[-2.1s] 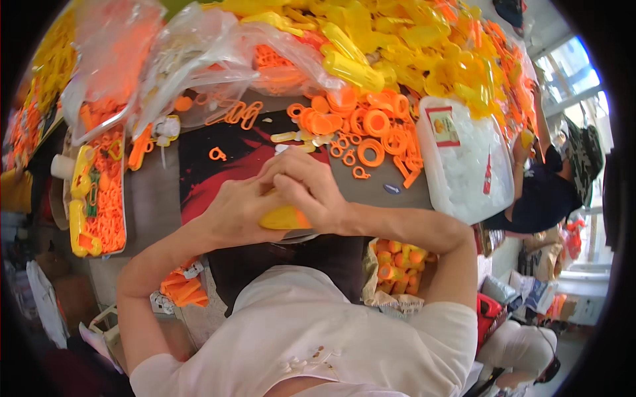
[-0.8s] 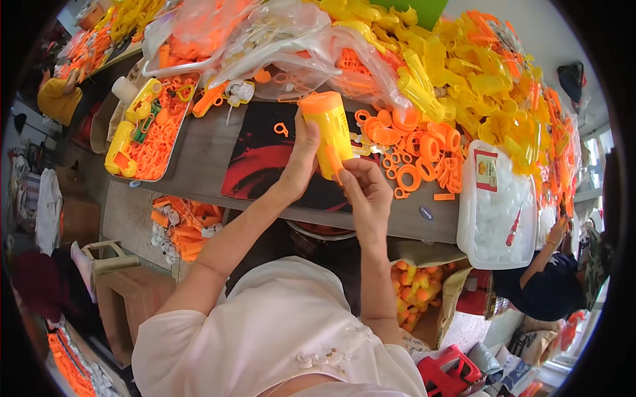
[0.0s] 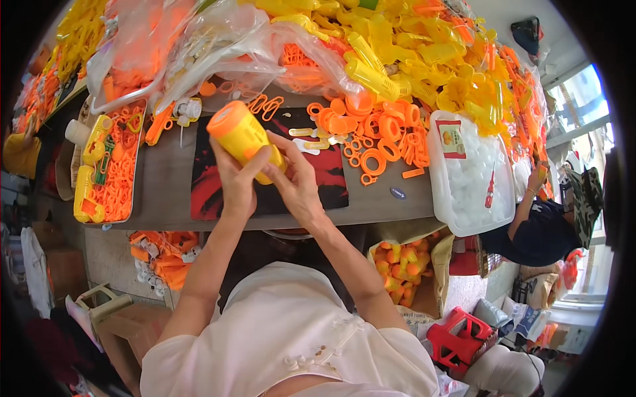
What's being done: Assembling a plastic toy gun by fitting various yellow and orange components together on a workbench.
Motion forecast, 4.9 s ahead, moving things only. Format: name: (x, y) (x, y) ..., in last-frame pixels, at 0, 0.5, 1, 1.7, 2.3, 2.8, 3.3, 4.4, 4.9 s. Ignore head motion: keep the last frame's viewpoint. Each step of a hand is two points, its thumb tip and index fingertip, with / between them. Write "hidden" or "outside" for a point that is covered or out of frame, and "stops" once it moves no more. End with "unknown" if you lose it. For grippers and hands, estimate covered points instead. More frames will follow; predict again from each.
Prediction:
yellow toy gun: (246, 144) (273, 168) (274, 163) (277, 169) (286, 168) (297, 204) (281, 185) (288, 169) (279, 173)
large orange round cap: hidden hidden hidden (361, 104) (301, 156) (296, 167) (292, 178) (296, 163) (279, 157)
small orange round cap: hidden hidden hidden hidden hidden (338, 129) hidden (344, 166) (330, 159)
left hand: (267, 152)/(232, 122) (277, 181)/(273, 143) (284, 188)/(267, 142) (287, 190)/(272, 146) (300, 187)/(288, 139) (302, 216)/(311, 180) (292, 207)/(284, 157) (299, 190)/(284, 142) (291, 191)/(272, 141)
right hand: (259, 172)/(269, 138) (346, 130)/(348, 120) (374, 99)/(381, 100) (371, 93)/(374, 90) (308, 175)/(312, 172) (293, 164)/(288, 164) (317, 121)/(313, 119) (347, 145)/(327, 142) (335, 159)/(317, 148)

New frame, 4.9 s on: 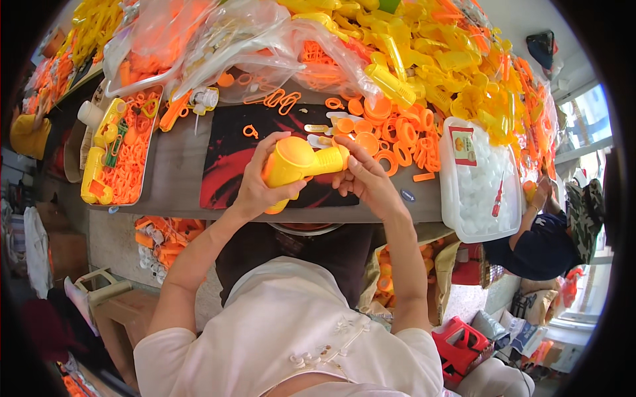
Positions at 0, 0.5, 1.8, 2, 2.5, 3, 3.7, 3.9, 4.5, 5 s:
yellow toy gun: (293, 167) (293, 185) (224, 199) (234, 179) (282, 147) (290, 152) (300, 154) (304, 145) (271, 169) (293, 176)
large orange round cap: (294, 151) (299, 157) hidden hidden hidden hidden hidden hidden hidden (266, 177)
small orange ring: hidden hidden hidden (333, 100) (330, 125) (323, 145) (309, 161) (305, 165) (293, 178) (317, 189)
orange oval loop: hidden hidden hidden hidden hidden (288, 100) (288, 100) (288, 100) (287, 103) (309, 111)
left hand: (304, 186)/(288, 135) (302, 189)/(296, 146) (224, 185)/(216, 161) (235, 164)/(227, 141) (298, 133)/(281, 108) (296, 148)/(293, 117) (323, 162)/(293, 115) (323, 149)/(297, 110) (256, 185)/(257, 154) (281, 186)/(281, 157)
right hand: (349, 157)/(332, 146) (348, 127)/(306, 137) (342, 105)/(342, 101) (337, 105)/(338, 100) (330, 137)/(342, 107) (326, 150)/(330, 146) (320, 153)/(312, 133) (328, 145)/(313, 131) (303, 111)/(297, 104) (319, 114)/(319, 114)

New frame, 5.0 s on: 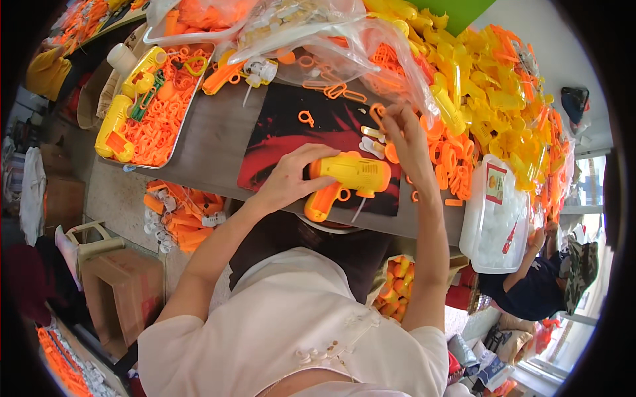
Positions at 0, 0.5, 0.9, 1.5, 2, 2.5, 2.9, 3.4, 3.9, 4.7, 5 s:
yellow toy gun: (346, 176) (346, 177) (352, 174) (333, 166) (343, 168) (341, 169) (343, 168) (339, 169) (336, 167) (333, 168) (321, 158)
large orange round cap: (315, 170) (327, 169) hidden hidden hidden hidden hidden hidden hidden hidden (318, 137)
small orange ring: (366, 195) (369, 193) (371, 193) (353, 184) (360, 185) (360, 185) (359, 184) hidden hidden hidden hidden
orange oval loop: (380, 117) (359, 170) (350, 167) (328, 161) hidden hidden hidden hidden hidden hidden hidden
yellow oblong sticker: hidden (375, 134) (375, 134) (376, 134) (356, 129) (329, 157) (334, 162) (338, 162) (337, 162) hidden hidden
left hand: (330, 182)/(335, 153) (344, 181)/(347, 155) (330, 164)/(334, 150) (312, 161)/(314, 144) (354, 133)/(356, 118) (338, 159)/(333, 145) (330, 167)/(328, 152) (328, 168)/(330, 155) (329, 171)/(329, 156) (323, 173)/(326, 158) (319, 172)/(315, 128)
right hand: (382, 120)/(381, 120) (360, 170)/(363, 165) (380, 143)/(381, 138) (365, 125)/(370, 120) (370, 141)/(370, 137) (383, 158)/(383, 162) (380, 168)/(383, 167) (355, 164)/(362, 161) (358, 169)/(361, 158) (342, 164)/(343, 142) (336, 176)/(333, 136)

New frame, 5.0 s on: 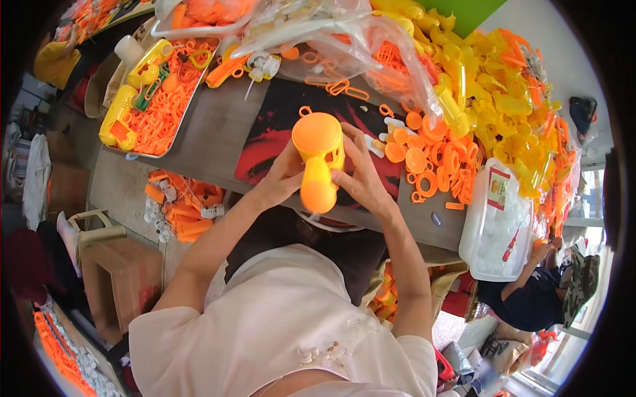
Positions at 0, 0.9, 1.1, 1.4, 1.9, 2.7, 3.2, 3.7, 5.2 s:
yellow toy gun: (319, 154) (324, 163) (326, 164) (332, 165) (333, 164) (330, 166) (338, 168) (338, 169) (329, 225)
large orange round cap: (317, 133) (344, 152) (349, 156) (356, 162) (361, 163) (363, 168) (362, 166) hidden hidden
orange oval loop: (357, 94) (333, 154) (334, 156) (339, 158) (340, 158) (340, 164) (345, 160) (345, 164) (338, 233)
yellow oblong sticker: hidden hidden hidden hidden hidden (369, 117) (385, 160) (347, 164) (347, 234)
left hand: (315, 167)/(313, 123) (321, 137)/(325, 134) (327, 145)/(327, 138) (330, 159)/(327, 140) (334, 159)/(332, 140) (364, 107)/(359, 109) (333, 162)/(334, 145) (331, 168)/(332, 153) (289, 167)/(301, 160)
right hand: (332, 171)/(331, 132) (344, 155)/(345, 151) (340, 154)/(342, 149) (364, 145)/(365, 140) (379, 139)/(380, 135) (378, 130)/(379, 128) (398, 165)/(399, 167) (367, 170)/(371, 175) (346, 246)/(364, 213)

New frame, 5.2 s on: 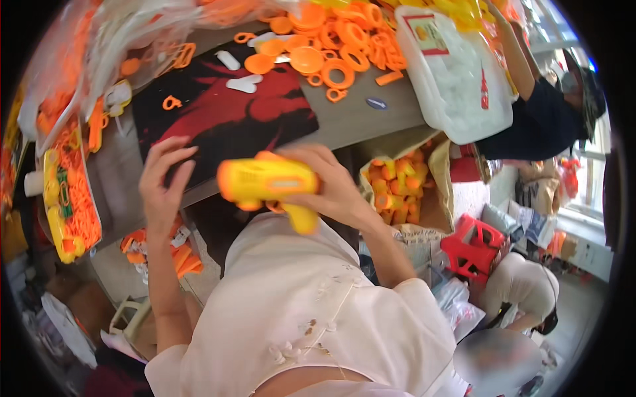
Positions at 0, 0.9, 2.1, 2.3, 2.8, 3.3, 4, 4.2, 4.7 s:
yellow toy gun: (52, 179) (52, 179) (65, 177) (119, 140) (241, 103) (229, 99) (237, 98) (253, 138) (219, 121)
large orange nozzle ring: hidden hidden (358, 63) (359, 62) (277, 75) (248, 78) (253, 77) (277, 136) (230, 99)
left hand: (187, 165)/(190, 151) (72, 181)/(70, 177) (56, 175)/(53, 163) (112, 146)/(101, 122) (247, 136)/(225, 79) (244, 127)/(223, 75) (243, 130)/(236, 66) (250, 163)/(269, 110) (227, 146)/(211, 78)
right hand: (291, 195)/(288, 151) (299, 116)/(297, 98) (353, 67)/(358, 62) (358, 68)/(360, 62) (302, 43)/(271, 49) (254, 75)/(242, 53) (258, 90)/(245, 48) (245, 79)/(225, 86) (274, 50)/(263, 53)

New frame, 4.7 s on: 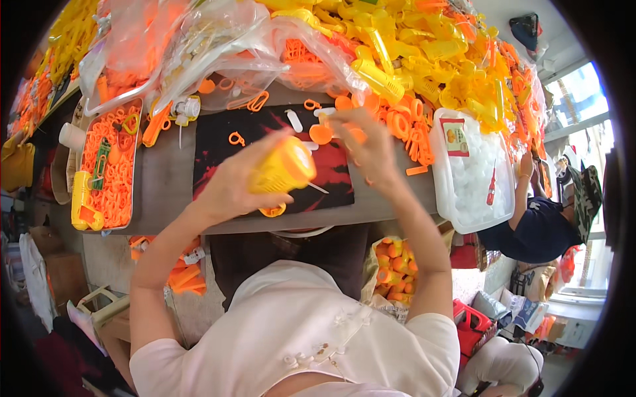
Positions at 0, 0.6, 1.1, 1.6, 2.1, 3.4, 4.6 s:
yellow toy gun: (278, 172) (251, 187) (282, 144) (256, 155) (267, 184) (292, 218) (284, 171)
large orange nozzle ring: (298, 159) (232, 139) (266, 118) (236, 124) hidden hidden hidden
large orange round cap: hidden (355, 143) (355, 143) (355, 143) (355, 143) hidden (284, 149)
small orange round cap: hidden hidden hidden hidden hidden (314, 129) (341, 157)
left hand: (284, 196)/(287, 135) (217, 159)/(259, 144) (294, 147)/(268, 122) (271, 164)/(233, 124) (269, 198)/(269, 157) (306, 228)/(308, 206) (297, 182)/(275, 132)
right hand: (339, 127)/(329, 126) (372, 119)/(370, 109) (301, 176)/(305, 155) (270, 190)/(285, 144) (315, 171)/(316, 144) (294, 189)/(287, 185) (346, 161)/(344, 140)

